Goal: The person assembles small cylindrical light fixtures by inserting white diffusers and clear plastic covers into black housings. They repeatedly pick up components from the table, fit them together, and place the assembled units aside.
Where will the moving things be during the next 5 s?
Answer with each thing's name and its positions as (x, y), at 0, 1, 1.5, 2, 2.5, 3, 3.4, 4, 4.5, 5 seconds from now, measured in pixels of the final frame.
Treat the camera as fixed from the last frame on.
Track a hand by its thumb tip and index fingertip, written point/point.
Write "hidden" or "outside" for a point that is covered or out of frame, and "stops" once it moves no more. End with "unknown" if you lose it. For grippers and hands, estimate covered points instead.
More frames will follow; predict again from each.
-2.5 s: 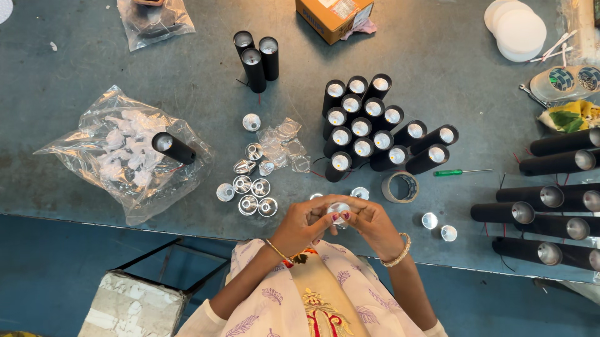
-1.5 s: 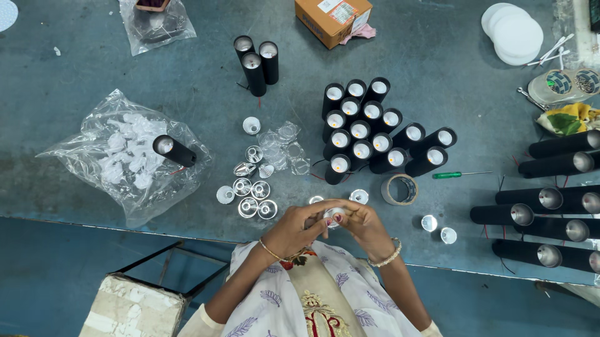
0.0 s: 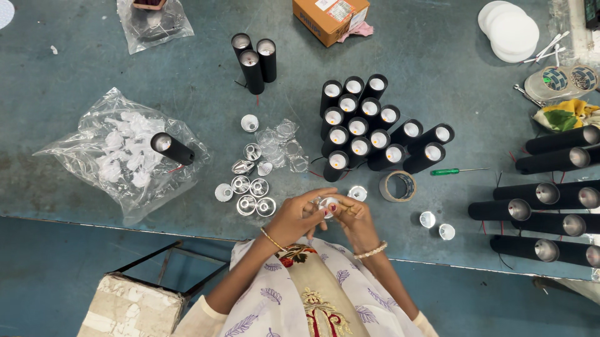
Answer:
silver reflector cup: (328, 207) (323, 209) (324, 211) (350, 201) (423, 210) (426, 210) (431, 210) stops
left hand: (326, 213)/(334, 192) (317, 212)/(329, 197) (322, 212)/(331, 200) (334, 197)/(345, 191) (303, 178)/(293, 195) (289, 173)/(295, 166) (295, 171)/(289, 153) (300, 171)/(300, 170) (302, 177)/(297, 178) (313, 181)/(297, 170)
right hand: (332, 206)/(324, 197) (326, 210)/(314, 207) (328, 211)/(316, 204) (347, 208)/(336, 196) (415, 219)/(429, 207) (422, 214)/(436, 203) (405, 202)/(417, 190) (386, 197)/(392, 185) (353, 205)/(348, 197) (338, 202)/(335, 194)

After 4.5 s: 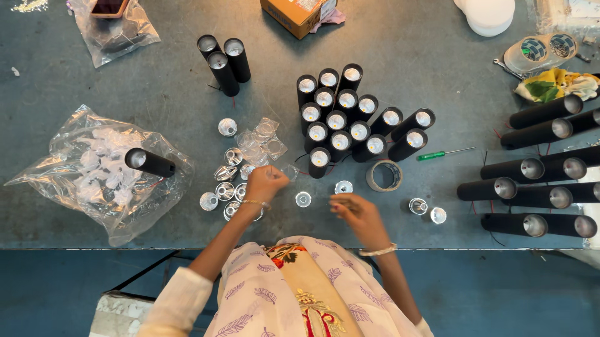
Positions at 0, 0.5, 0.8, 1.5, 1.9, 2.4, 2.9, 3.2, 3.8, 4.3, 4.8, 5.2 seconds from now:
clear plastic lens cover: (289, 172) (290, 170) (297, 176) (309, 214) (311, 218) (309, 221) (307, 225) (305, 227) (297, 224) (296, 218) (308, 218) (330, 204)
left hand: (286, 181)/(281, 181) (301, 181)/(284, 170) (296, 177)/(291, 180) (288, 209)/(295, 208) (296, 223)/(301, 219) (297, 225)/(302, 222) (300, 229)/(304, 228) (300, 229)/(302, 231) (298, 222)/(299, 218) (290, 212)/(291, 211) (265, 193)/(267, 197) (306, 212)/(293, 192)
right hand: (338, 207)/(333, 198) (323, 204)/(320, 196) (324, 209)/(323, 199) (325, 216)/(324, 212) (328, 217)/(325, 211) (328, 217)/(324, 213) (327, 220)/(322, 215) (323, 220)/(319, 213) (311, 221)/(304, 214) (317, 216)/(311, 215) (328, 214)/(324, 218) (353, 203)/(349, 206)

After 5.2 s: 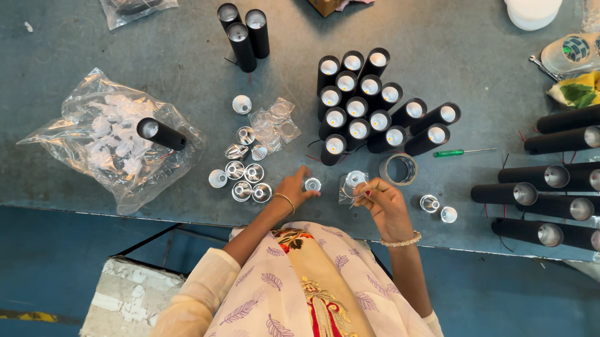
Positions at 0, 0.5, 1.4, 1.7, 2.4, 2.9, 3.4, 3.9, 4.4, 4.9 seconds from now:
silver reflector cup: (312, 185) (318, 186) (326, 191) (328, 191) (330, 192) (324, 188) (327, 200) (323, 206) (325, 202) (325, 191)
clear plastic lens cover: (350, 190) (347, 186) (327, 191) (328, 190) (330, 192) (325, 187) (327, 199) (323, 205) (326, 201) (325, 191)
left hand: (319, 196)/(306, 175) (323, 200)/(317, 180) (330, 204)/(331, 182) (330, 204)/(329, 169) (326, 204)/(329, 180) (322, 191)/(326, 173) (322, 199)/(330, 183) (319, 206)/(335, 185) (321, 208)/(333, 188) (311, 193)/(325, 177)
right hand: (370, 191)/(366, 194) (355, 189)/(354, 187) (335, 199)/(336, 191) (336, 202)/(336, 193) (338, 193)/(330, 179) (332, 193)/(327, 179) (332, 198)/(323, 188) (330, 202)/(319, 191) (329, 201)/(320, 190) (333, 194)/(318, 186)

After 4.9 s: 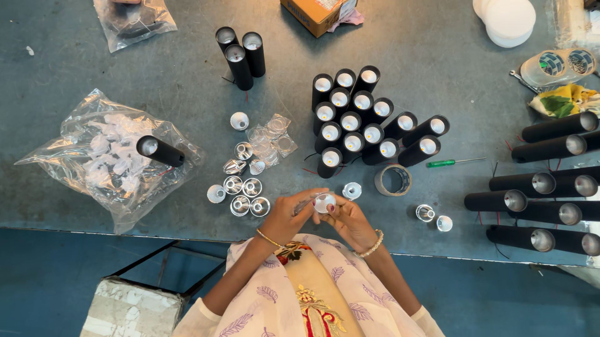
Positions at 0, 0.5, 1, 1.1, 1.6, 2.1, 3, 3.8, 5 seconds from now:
silver reflector cup: (324, 203) (324, 207) (325, 205) (327, 198) (319, 211) (321, 206) (444, 217) (408, 231) (408, 231)
left hand: (311, 206)/(324, 190) (321, 204)/(329, 195) (322, 203)/(329, 193) (324, 206)/(325, 189) (315, 208)/(324, 200) (313, 204)/(322, 190) (277, 180)/(277, 202) (200, 170)/(198, 193) (207, 173)/(214, 187)
right hand: (332, 206)/(317, 199) (332, 207)/(317, 197) (329, 205)/(318, 196) (332, 202)/(320, 193) (321, 210)/(309, 204) (332, 206)/(315, 196) (436, 216)/(449, 209) (280, 149)/(285, 141) (279, 145)/(278, 146)

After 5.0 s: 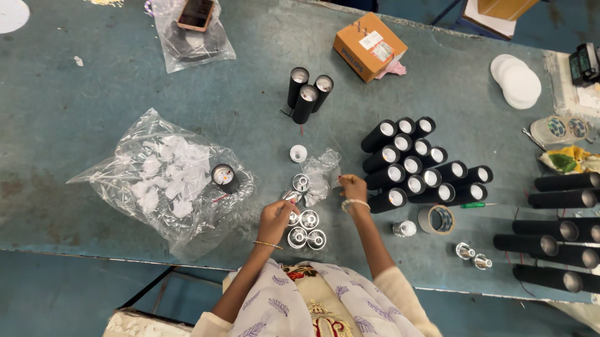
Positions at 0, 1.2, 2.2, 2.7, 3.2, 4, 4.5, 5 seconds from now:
clear plastic lens cover: (336, 178) (323, 227) (324, 228) (325, 223) (325, 226) (325, 225) (326, 222) (329, 220)
left hand: (293, 202)/(296, 215) (313, 227)/(316, 226) (317, 231)/(319, 229) (320, 230)/(320, 227) (326, 232)/(325, 222) (320, 226)/(322, 224) (320, 225)/(322, 224) (313, 220)/(316, 221)
right hand: (341, 177)/(339, 177) (334, 226)/(330, 220) (326, 238)/(322, 227) (338, 228)/(328, 225) (333, 231)/(329, 226) (332, 231)/(330, 225) (334, 230)/(330, 228) (341, 234)/(336, 231)

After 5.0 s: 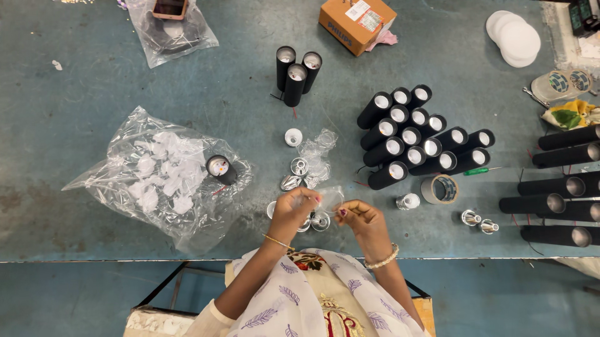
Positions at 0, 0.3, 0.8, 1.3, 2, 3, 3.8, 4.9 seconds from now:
silver reflector cup: (410, 201) (410, 201) (410, 201) (410, 201) (414, 187) (420, 185) (375, 194) (340, 196)
clear plastic lens cover: (331, 199) (338, 203) (335, 212) (408, 209) (414, 188) (415, 187) (373, 195) (339, 197)
left hand: (314, 201)/(317, 202) (299, 188)/(302, 191) (297, 184)/(302, 184) (352, 206)/(342, 207) (400, 206)/(403, 180) (410, 199)/(416, 178) (366, 203)/(372, 180) (335, 197)/(338, 189)
right hand: (344, 212)/(338, 210) (350, 215)/(345, 215) (351, 219)/(346, 220) (414, 217)/(415, 218) (412, 201)/(416, 198) (415, 200)/(420, 195) (378, 199)/(372, 188) (342, 201)/(333, 188)

